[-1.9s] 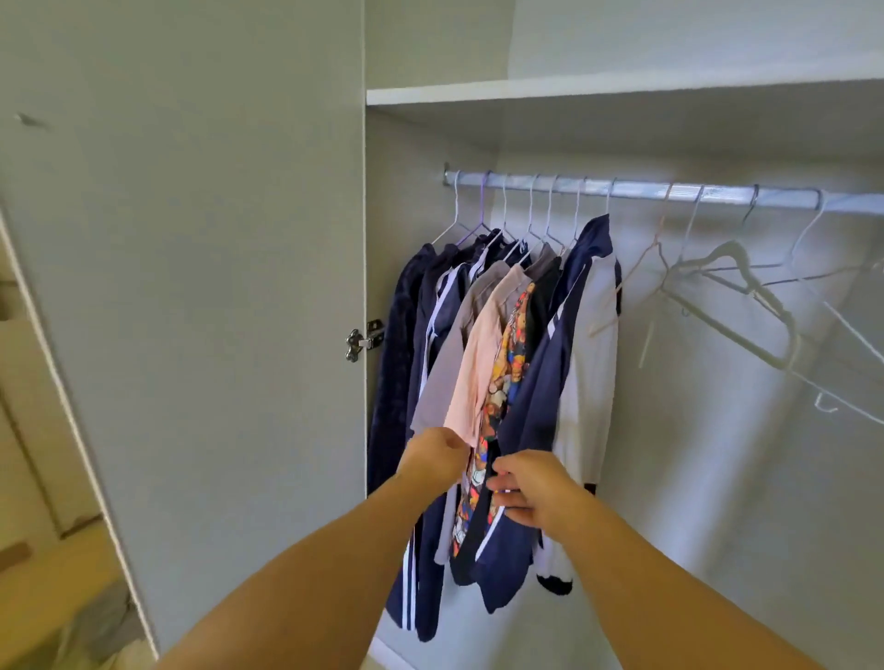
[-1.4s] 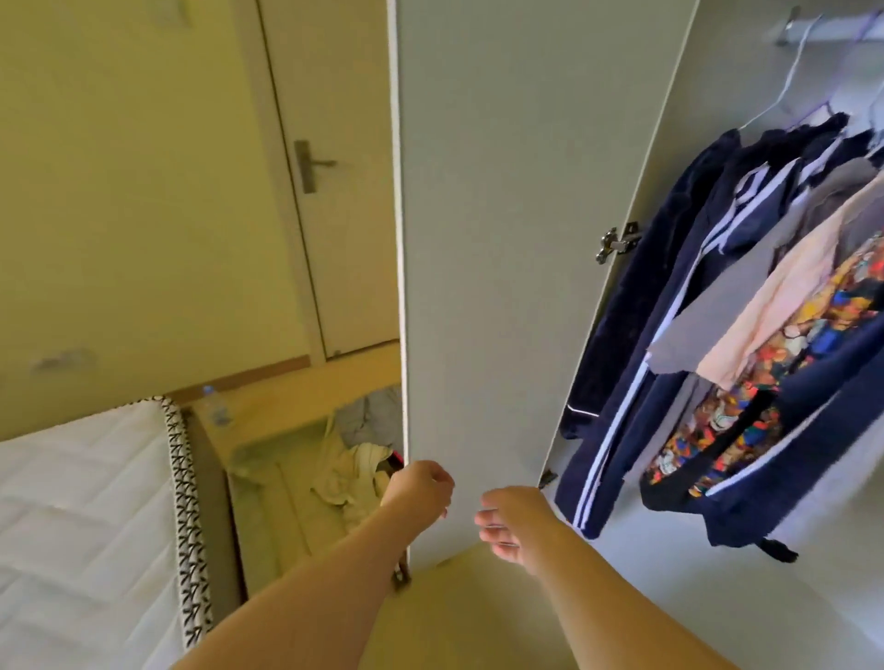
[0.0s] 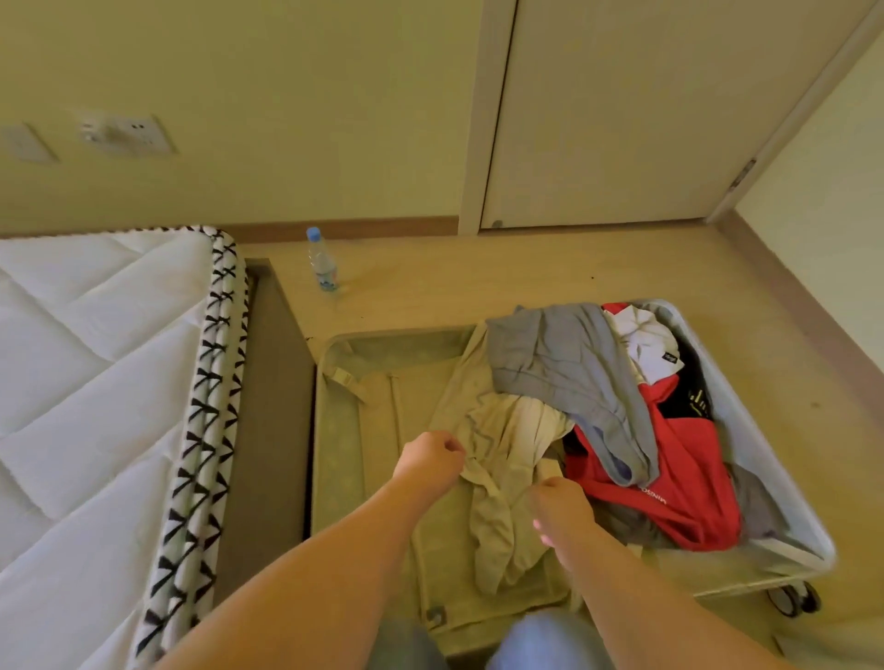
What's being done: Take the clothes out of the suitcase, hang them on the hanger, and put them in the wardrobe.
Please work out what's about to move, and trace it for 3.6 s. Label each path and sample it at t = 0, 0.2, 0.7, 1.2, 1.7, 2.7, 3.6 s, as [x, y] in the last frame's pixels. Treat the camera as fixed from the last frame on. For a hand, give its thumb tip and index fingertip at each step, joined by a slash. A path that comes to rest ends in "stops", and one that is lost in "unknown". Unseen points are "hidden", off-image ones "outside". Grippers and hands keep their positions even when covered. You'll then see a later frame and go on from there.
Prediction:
white T-shirt with lettering: [508, 442] [508, 442] [508, 442] [508, 442] [499, 441] [562, 334] outside
left hand: [451, 448]/[465, 457] [454, 466]/[463, 472] [441, 505]/[449, 508] [439, 502]/[448, 505] [452, 490]/[463, 445] outside unknown
right hand: [531, 495]/[534, 497] [513, 499]/[512, 504] [487, 521]/[493, 519] [479, 514]/[493, 517] [468, 479]/[467, 489] outside unknown

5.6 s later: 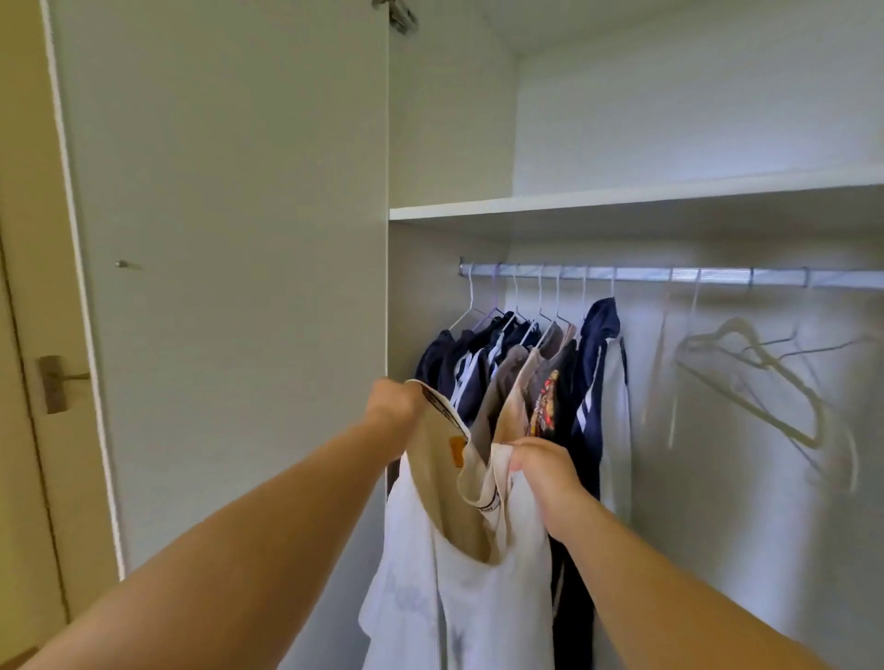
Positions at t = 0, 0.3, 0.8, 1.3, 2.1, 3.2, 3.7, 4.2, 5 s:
white T-shirt with lettering: [456, 580] [525, 526] [596, 468] [600, 461] [545, 564] [387, 522] [378, 558] [340, 558] [410, 592]
pink wire hanger: [663, 338] [663, 338] [663, 338] [687, 317] [679, 359] [449, 378] [529, 438] [564, 465] [507, 453]
left hand: [409, 389]/[412, 395] [538, 356]/[523, 353] [603, 337]/[589, 331] [601, 344]/[593, 345] [529, 378]/[519, 376] [407, 339]/[429, 341] [376, 376]/[357, 373] [335, 356]/[324, 350] [465, 407]/[471, 406]
right hand: [511, 468]/[501, 454] [592, 417]/[584, 416] [649, 372]/[652, 359] [680, 355]/[668, 353] [664, 453]/[704, 491] [500, 436]/[520, 457] [520, 392]/[524, 431] [556, 453]/[572, 462] [500, 415]/[496, 435]

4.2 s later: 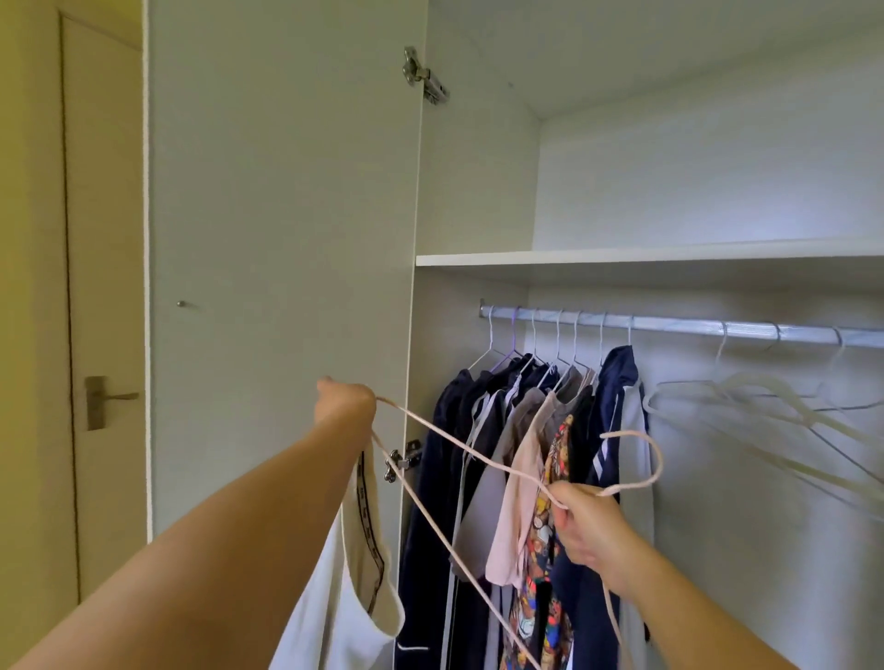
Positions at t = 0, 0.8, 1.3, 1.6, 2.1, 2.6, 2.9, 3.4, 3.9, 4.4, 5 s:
white T-shirt with lettering: [336, 601] [402, 641] [425, 626] [412, 602] [372, 604] [370, 573] [388, 582] [408, 605] [436, 624] [444, 636] [488, 634]
pink wire hanger: [559, 518] [504, 502] [532, 464] [504, 393] [454, 350] [391, 353] [390, 387] [431, 413] [467, 431] [485, 437] [511, 428]
left hand: [346, 397]/[335, 390] [465, 454]/[471, 454] [505, 434]/[493, 443] [472, 378]/[460, 391] [424, 345]/[422, 361] [353, 338]/[341, 345] [357, 379]/[344, 381] [404, 393]/[386, 404] [435, 413]/[417, 437] [420, 446]/[408, 459] [457, 424]/[455, 442]
right hand: [553, 505]/[568, 516] [499, 464]/[495, 483] [569, 430]/[561, 434] [490, 477]/[491, 459] [431, 543]/[418, 530] [514, 519]/[505, 513] [559, 506]/[539, 484] [538, 472]/[513, 477] [498, 465]/[502, 471] [520, 446]/[548, 476] [554, 452]/[584, 484]

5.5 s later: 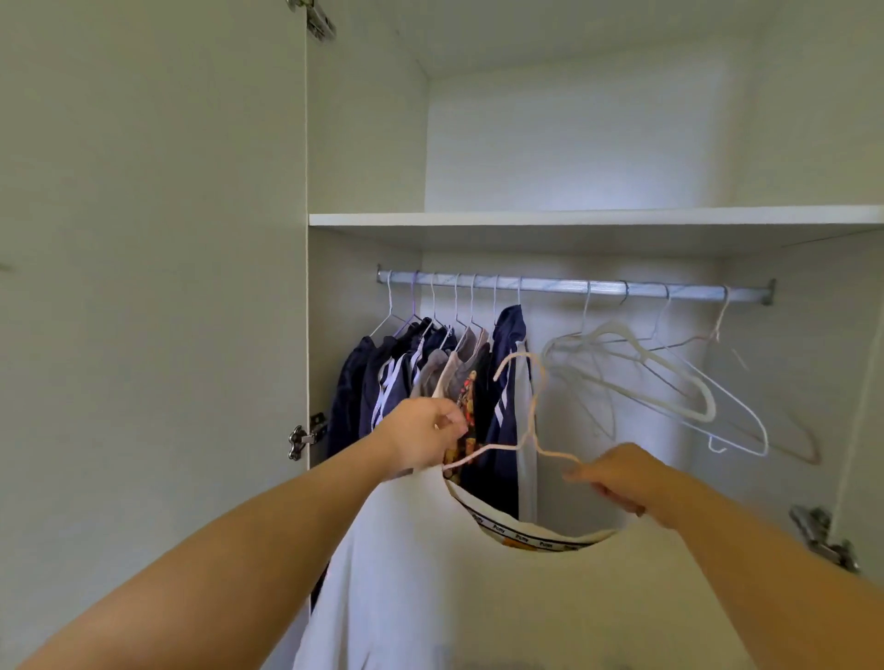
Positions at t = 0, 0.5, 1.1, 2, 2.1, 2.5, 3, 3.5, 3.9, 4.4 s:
white T-shirt with lettering: [504, 608] [620, 627] [570, 504] [555, 418] [546, 422] [528, 426] [515, 431] [501, 527] stops
pink wire hanger: [530, 448] [585, 477] [554, 361] [540, 321] [546, 324] [546, 322] [541, 320] [528, 335] [528, 335] hidden
left hand: [458, 423]/[466, 431] [463, 423]/[481, 427] [495, 372]/[503, 374] [532, 356]/[534, 339] [535, 362]/[540, 343] [508, 356]/[521, 354] [498, 354]/[503, 352] [420, 427]/[432, 425] [326, 550]/[337, 552] outside
right hand: [562, 476]/[600, 485] [625, 505]/[617, 506] [566, 386]/[564, 381] [539, 339]/[533, 337] [541, 341]/[533, 342] [520, 349]/[531, 337] [511, 349]/[521, 345] [439, 443]/[437, 444] [362, 579]/[343, 585] outside

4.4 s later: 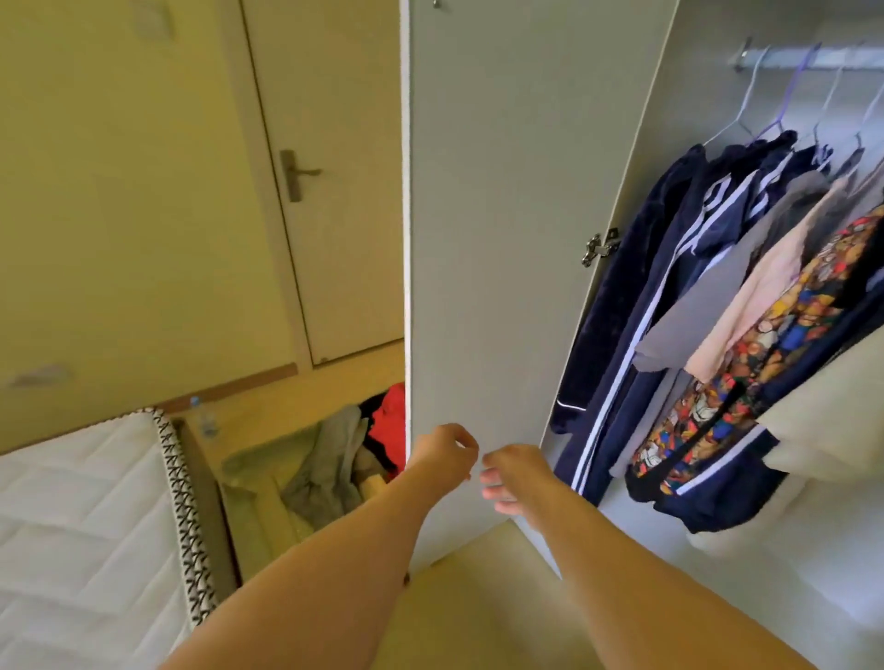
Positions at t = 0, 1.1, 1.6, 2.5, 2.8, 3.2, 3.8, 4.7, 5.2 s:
grey sweat shorts: [329, 467] [329, 467] [329, 467] [316, 484] [313, 472] [311, 469] [266, 445] [217, 335] [298, 402]
left hand: [466, 445]/[477, 448] [236, 439]/[247, 437] [286, 492]/[292, 489] [324, 534]/[324, 534] [323, 520]/[332, 505] [308, 504]/[307, 502] [265, 376]/[253, 380] [171, 257]/[181, 274] [278, 253]/[271, 255]
right hand: [489, 466]/[480, 467] [286, 447]/[278, 447] [320, 490]/[317, 490] [335, 512]/[332, 515] [319, 523]/[329, 507] [321, 495]/[315, 497] [268, 393]/[266, 383] [232, 252]/[236, 243] [291, 293]/[294, 285]

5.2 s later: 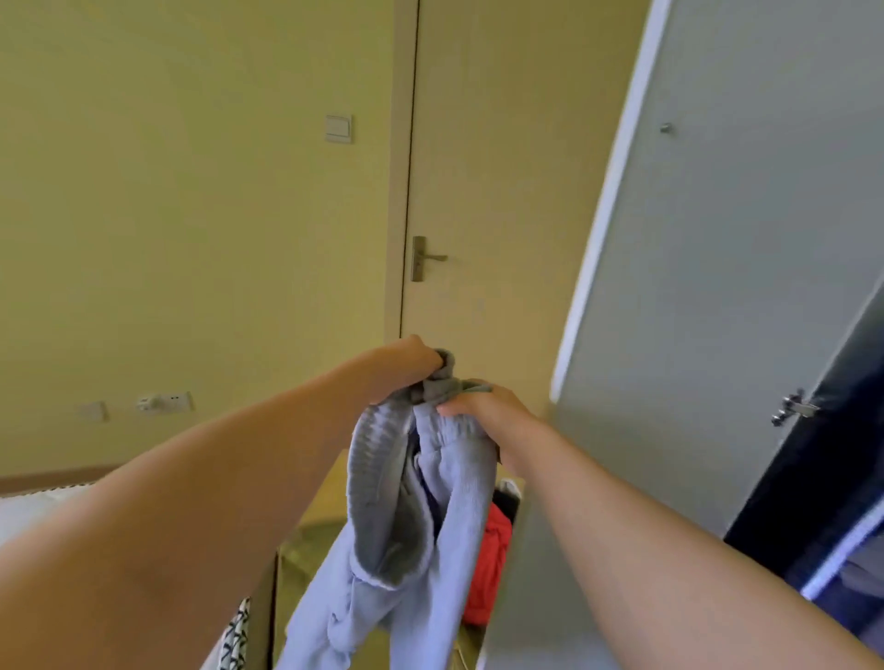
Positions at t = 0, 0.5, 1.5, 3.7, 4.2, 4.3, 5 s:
grey sweat shorts: [407, 525] [666, 635] outside outside outside outside outside
left hand: [428, 356]/[422, 361] [639, 471]/[649, 435] outside outside outside outside outside
right hand: [434, 408]/[440, 400] [802, 502]/[844, 499] outside outside outside outside unknown

